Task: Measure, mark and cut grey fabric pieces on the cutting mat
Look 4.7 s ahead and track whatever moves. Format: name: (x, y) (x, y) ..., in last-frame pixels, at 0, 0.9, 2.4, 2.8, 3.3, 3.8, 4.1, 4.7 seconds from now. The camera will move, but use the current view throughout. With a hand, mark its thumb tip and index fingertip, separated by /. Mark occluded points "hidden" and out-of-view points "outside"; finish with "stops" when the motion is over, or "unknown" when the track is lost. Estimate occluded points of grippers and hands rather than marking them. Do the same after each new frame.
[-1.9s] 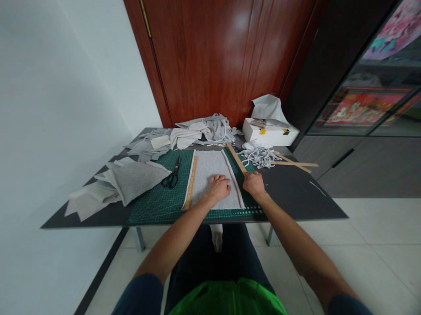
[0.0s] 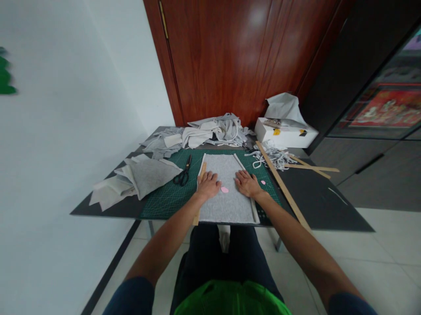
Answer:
short wooden ruler: (200, 184) (199, 189) (224, 164) (224, 164) (222, 162) (226, 160) (227, 157) (225, 154)
left hand: (219, 182)/(218, 176) (204, 177)/(204, 173) (213, 164)/(213, 163) (206, 166)/(206, 164) (208, 165)/(212, 163) (215, 166)/(222, 165) (218, 164)/(222, 163) (216, 163)/(214, 159)
right hand: (237, 180)/(235, 175) (231, 177)/(229, 178) (233, 169)/(237, 170) (236, 174)/(235, 173) (232, 167)/(230, 164) (239, 162)/(236, 164) (237, 162)/(240, 164) (231, 166)/(227, 162)

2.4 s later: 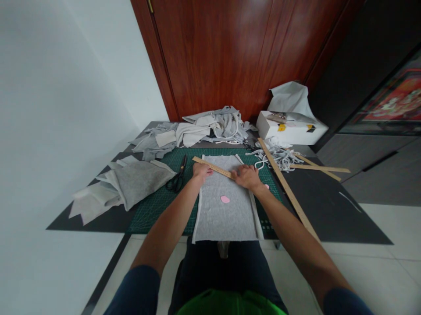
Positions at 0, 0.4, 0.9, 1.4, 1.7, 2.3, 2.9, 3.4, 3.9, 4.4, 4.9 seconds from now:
short wooden ruler: (223, 171) (221, 171) (218, 167) (223, 161) (225, 156) (222, 153) (224, 152) (227, 160) (227, 178) (226, 168) (225, 165)
grey fabric piece with curled edges: (226, 194) (226, 194) (226, 194) (226, 194) (226, 194) (226, 194) (226, 194) (229, 199) (226, 209) stops
left hand: (211, 166)/(211, 164) (203, 168)/(202, 165) (205, 167)/(210, 164) (213, 168)/(221, 166) (216, 165)/(221, 164) (214, 164)/(212, 159) (201, 163)/(203, 158) (213, 172)/(218, 171) (209, 182)/(212, 178) (205, 177)/(205, 174) (200, 172)/(199, 171)
right hand: (232, 172)/(237, 172) (237, 177)/(235, 175) (232, 168)/(229, 165) (239, 163)/(236, 164) (237, 163)/(240, 164) (230, 168)/(226, 162) (237, 168)/(233, 161) (236, 171)/(233, 167) (236, 181)/(232, 176) (237, 176)/(232, 169) (237, 175)/(231, 170)

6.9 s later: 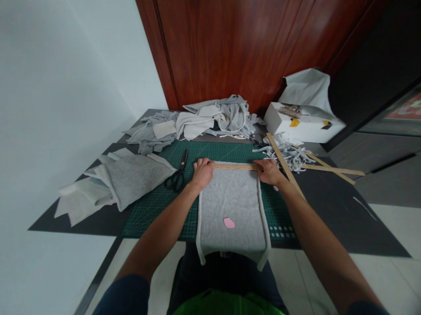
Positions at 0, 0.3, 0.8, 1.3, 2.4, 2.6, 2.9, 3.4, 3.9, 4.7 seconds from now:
right hand: (259, 171)/(252, 163) (259, 170)/(254, 161) (258, 170)/(254, 163) (257, 171)/(252, 163) (239, 175)/(236, 168) (239, 175)/(237, 167) (242, 175)/(242, 168) stops

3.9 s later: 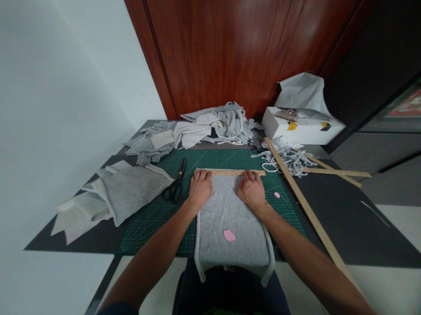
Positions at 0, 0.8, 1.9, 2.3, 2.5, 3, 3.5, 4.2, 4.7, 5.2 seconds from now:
large pink tailor's chalk: (229, 235) (229, 235) (229, 235) (229, 235) (229, 235) (229, 235) (229, 235) (228, 235) (236, 173) (207, 164)
left hand: (209, 182)/(212, 174) (208, 180)/(208, 173) (208, 181)/(209, 174) (209, 181)/(209, 174) (212, 181)/(211, 174) (219, 181)/(215, 175) (222, 181)/(220, 174) (221, 183)/(221, 174) (223, 185)/(221, 175) (216, 185)/(218, 178)
right hand: (243, 182)/(243, 174) (244, 182)/(245, 175) (244, 182)/(246, 175) (244, 182)/(247, 174) (244, 182)/(247, 174) (244, 182)/(247, 174) (243, 184)/(242, 180) (232, 238)/(229, 236) (231, 175)/(234, 176) (205, 164)/(208, 163)

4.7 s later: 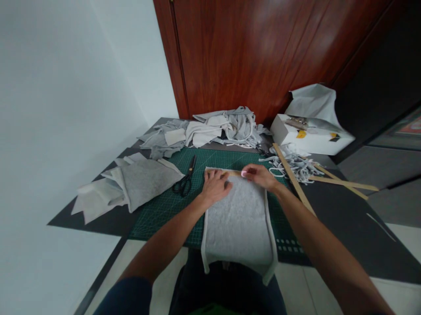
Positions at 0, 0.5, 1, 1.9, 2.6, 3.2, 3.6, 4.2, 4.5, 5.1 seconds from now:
short wooden ruler: (236, 173) (238, 175) (236, 174) (264, 177) (266, 177) (235, 174) (235, 173) stops
large pink tailor's chalk: (244, 173) (217, 163) (210, 167) (210, 166) (215, 167) (222, 167) (229, 168) (231, 168) (239, 169) (241, 168)
left hand: (231, 184)/(229, 174) (224, 183)/(225, 177) (221, 184)/(226, 176) (219, 186)/(225, 176) (221, 186)/(226, 176) (223, 185)/(227, 176) (224, 183)/(227, 177) (227, 182)/(229, 176) (231, 181)/(231, 177) (239, 183)/(237, 177)
right hand: (240, 175)/(242, 176) (214, 163)/(217, 162) (210, 167)/(209, 168) (210, 167)/(207, 169) (214, 169)/(212, 170) (221, 169)/(218, 170) (228, 169)/(225, 171) (233, 169)/(230, 171) (240, 170)/(237, 172) (243, 170)/(239, 172)

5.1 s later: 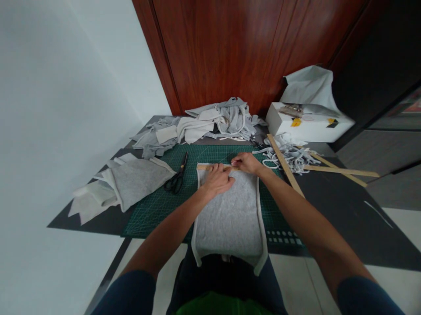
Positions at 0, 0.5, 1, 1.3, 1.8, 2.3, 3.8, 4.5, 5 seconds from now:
large pink tailor's chalk: (234, 163) (235, 164) (241, 164) (252, 164) (254, 165) (254, 164) hidden hidden (189, 177)
left hand: (231, 178)/(230, 171) (235, 178)/(235, 171) (239, 177)/(239, 173) (241, 179)/(243, 170) (242, 179)/(242, 171) (242, 179)/(242, 171) (224, 181)/(229, 170) (191, 177)/(194, 173) (213, 175)/(216, 171)
right hand: (235, 164)/(232, 166) (238, 164)/(234, 165) (244, 164)/(240, 165) (252, 163)/(248, 164) (255, 164)/(251, 165) (256, 164)/(253, 165) (224, 178)/(224, 175) (238, 180)/(232, 179) (247, 173)/(243, 171)

